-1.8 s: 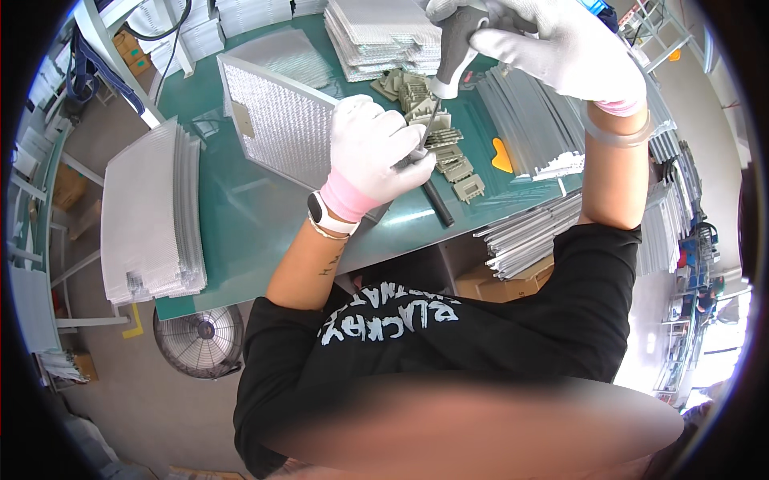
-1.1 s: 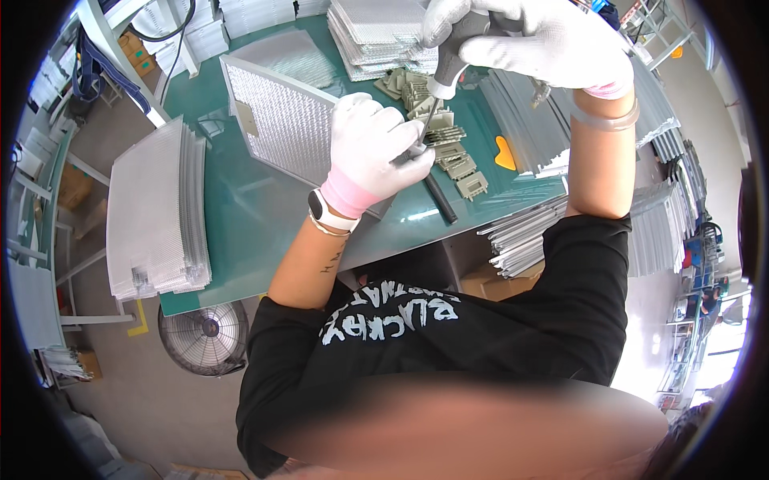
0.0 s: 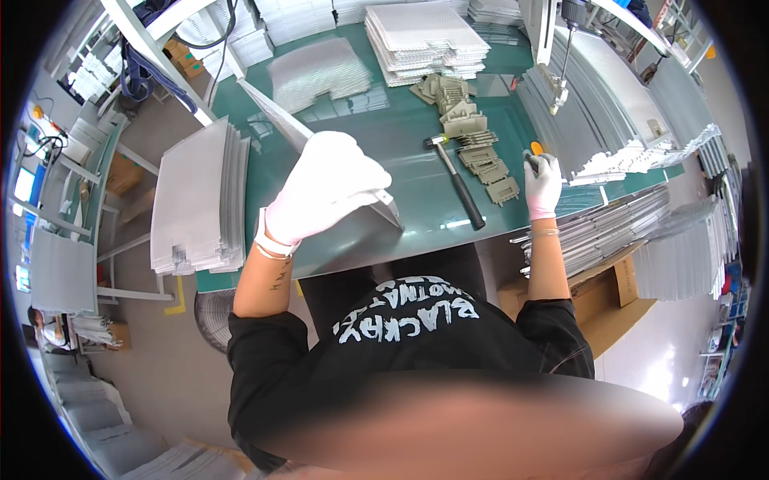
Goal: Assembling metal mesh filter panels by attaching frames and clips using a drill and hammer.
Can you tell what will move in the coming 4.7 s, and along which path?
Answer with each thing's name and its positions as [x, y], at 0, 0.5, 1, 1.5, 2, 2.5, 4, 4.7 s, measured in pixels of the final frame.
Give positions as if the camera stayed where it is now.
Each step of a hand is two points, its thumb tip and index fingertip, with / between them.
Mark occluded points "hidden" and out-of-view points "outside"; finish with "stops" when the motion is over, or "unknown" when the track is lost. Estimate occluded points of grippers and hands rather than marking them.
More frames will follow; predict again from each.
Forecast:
framed metal mesh filter panel: [300, 138] [346, 185] [286, 180] [332, 166] [337, 170] [329, 180] [299, 155] [358, 206]
black-handled mallet: [457, 179] [457, 179] [460, 171] [472, 194] [439, 185] [426, 209] [466, 182] [450, 191]
left hand: [375, 197]/[381, 182] [356, 265]/[356, 248] [355, 189]/[365, 168] [374, 130]/[376, 121] [382, 140]/[383, 132] [385, 160]/[386, 149] [392, 219]/[373, 218] [313, 268]/[303, 281]
right hand: [527, 162]/[532, 158] [448, 216]/[447, 189] [460, 201]/[460, 182] [437, 211]/[432, 197] [421, 217]/[414, 203] [419, 239]/[412, 221] [491, 210]/[476, 177] [439, 238]/[427, 214]

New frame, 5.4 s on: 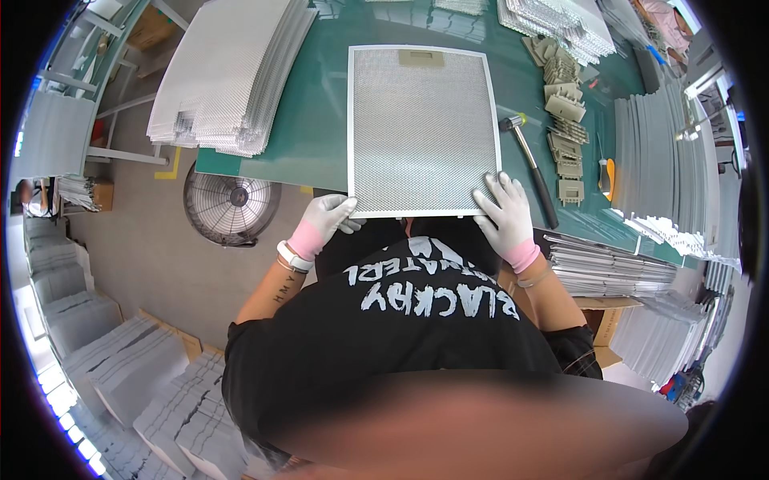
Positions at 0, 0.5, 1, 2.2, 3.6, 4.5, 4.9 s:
framed metal mesh filter panel: [423, 132] [424, 132] [417, 130] [458, 255] [474, 264] [492, 251] [492, 251]
orange drill with screw feeder: [709, 90] [709, 90] [709, 90] [582, 114] [619, 125] [602, 109] [591, 129]
left hand: [354, 197]/[360, 206] [333, 184]/[345, 202] [419, 64]/[405, 34] [451, 247]/[451, 233] [457, 246]/[481, 219] [627, 202]/outside [577, 163]/[580, 56]
right hand: [480, 217]/[477, 192] [492, 209]/[497, 180] unknown

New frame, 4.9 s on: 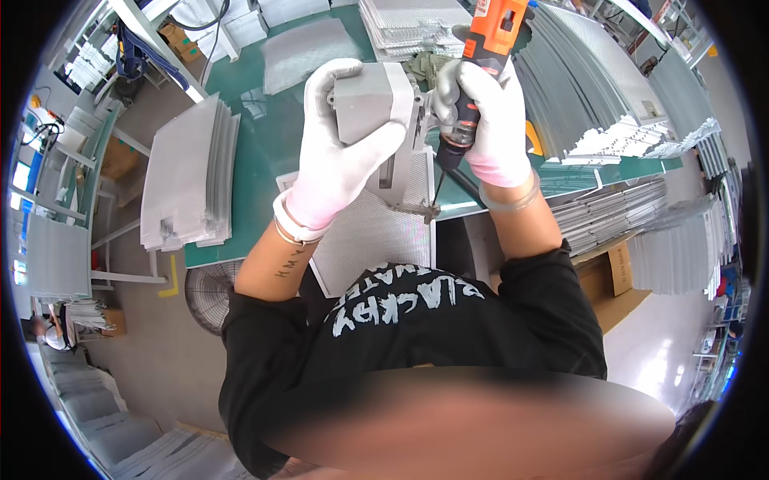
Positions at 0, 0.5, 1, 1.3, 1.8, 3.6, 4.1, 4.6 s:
framed metal mesh filter panel: [367, 228] [365, 226] [394, 249] [400, 253] [428, 264] [340, 200] [350, 199] [349, 200]
orange drill with screw feeder: [439, 102] [442, 92] [385, 84] [361, 103] [385, 125] [462, 14] stops
left hand: [396, 131]/[354, 64] [351, 172]/[344, 142] [379, 238]/[369, 224] [385, 242]/[383, 220] [399, 260]/[396, 236] [273, 238]/[269, 232] [317, 270]/[325, 279] [325, 270]/[332, 279]
right hand: [464, 60]/[455, 26] [484, 43]/[469, 32] outside [393, 49]/[374, 64] [416, 88]/[366, 67] [494, 144]/[487, 139] [389, 264]/[377, 257] [393, 254]/[382, 252]

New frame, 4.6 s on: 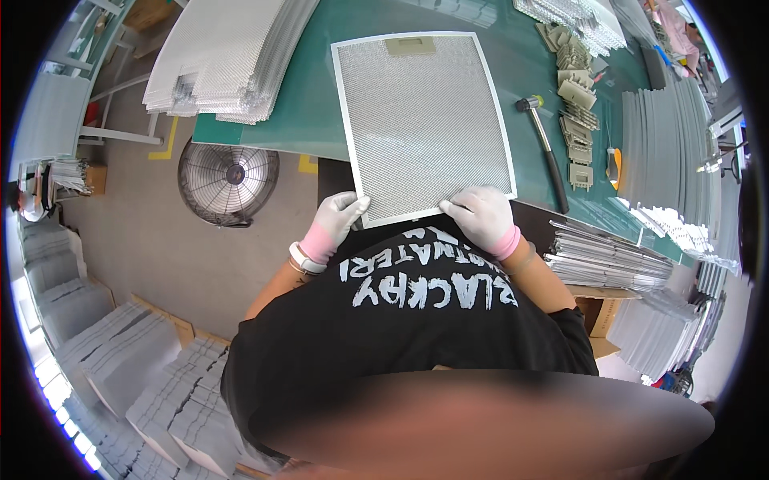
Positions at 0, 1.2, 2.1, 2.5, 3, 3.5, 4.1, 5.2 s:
framed metal mesh filter panel: [423, 128] [425, 124] [413, 120] [490, 98] [537, 171] [724, 228] [714, 176] [720, 171]
notched metal mesh sheet: [210, 46] [210, 46] [210, 46] [210, 46] [210, 46] [222, 16] [225, 13] [413, 66]
left hand: [369, 198]/[370, 210] [371, 211]/[373, 219] [348, 187]/[354, 175] [364, 178]/[372, 153] [402, 144]/[391, 88] [232, 60]/[205, 52] [246, 67]/[204, 56] [418, 175]/[409, 138]
right hand: [454, 213]/[445, 206] [459, 217]/[460, 206] [591, 308]/[614, 319] [589, 128]/[629, 89] [612, 202]/[616, 192] [690, 320]/[695, 307] [718, 232]/[712, 229] [448, 100]/[447, 73]

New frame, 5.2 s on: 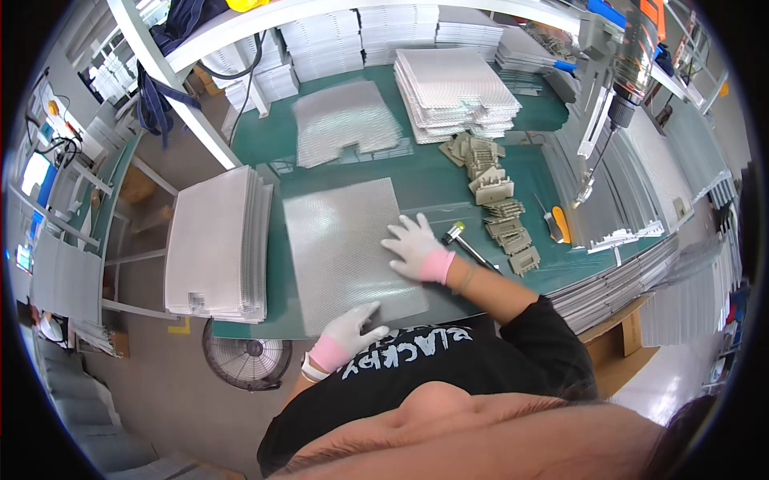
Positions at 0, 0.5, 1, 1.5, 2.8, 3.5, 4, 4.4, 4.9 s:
notched metal mesh sheet: [345, 120] [341, 121] [334, 125] [359, 234] stops
left hand: [384, 331]/[371, 303] [351, 294]/[330, 262] [323, 273]/[309, 243] [337, 292]/[301, 269] [336, 295]/[303, 273] [336, 294]/[302, 272] [337, 289]/[322, 262] [327, 308]/[296, 281] [342, 306]/[325, 282]
right hand: [391, 258]/[384, 235] [382, 129]/[389, 107] [414, 110]/[419, 83] [431, 267]/[429, 247] [426, 269]/[424, 249] [424, 268]/[423, 248] [424, 95]/[447, 95] [443, 100]/[464, 86] [476, 100]/[501, 82]

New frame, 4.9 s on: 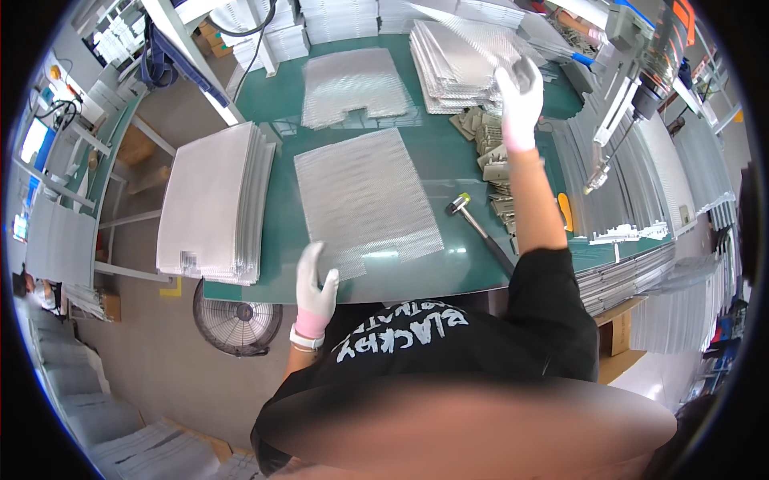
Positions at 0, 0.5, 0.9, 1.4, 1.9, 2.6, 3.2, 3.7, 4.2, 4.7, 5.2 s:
notched metal mesh sheet: [481, 38] [347, 186] [366, 193] [360, 199] [366, 200] [376, 230] [375, 240] [378, 247] [378, 247] [400, 255] [400, 268]
olive plastic latch clip: hidden hidden hidden hidden hidden [486, 162] [398, 307] [397, 308] [401, 300] [438, 304] [442, 309]
left hand: [338, 272]/[323, 245] [322, 244]/[312, 221] [337, 253]/[308, 224] [342, 250]/[317, 224] [341, 247]/[314, 216] [372, 327]/[377, 319] [371, 306]/[374, 304] [386, 305]/[393, 308] [381, 308]/[387, 303] [434, 290]/[435, 251] [428, 302]/[427, 265]
right hand: [494, 74]/[520, 61] [438, 219]/[453, 176] [431, 220]/[450, 179] [422, 218]/[431, 185] [430, 211]/[435, 200] [485, 173]/[489, 167] [404, 306]/[395, 304] [421, 292]/[413, 297] [403, 307]/[389, 321] [448, 296]/[436, 303] [441, 298]/[439, 291]

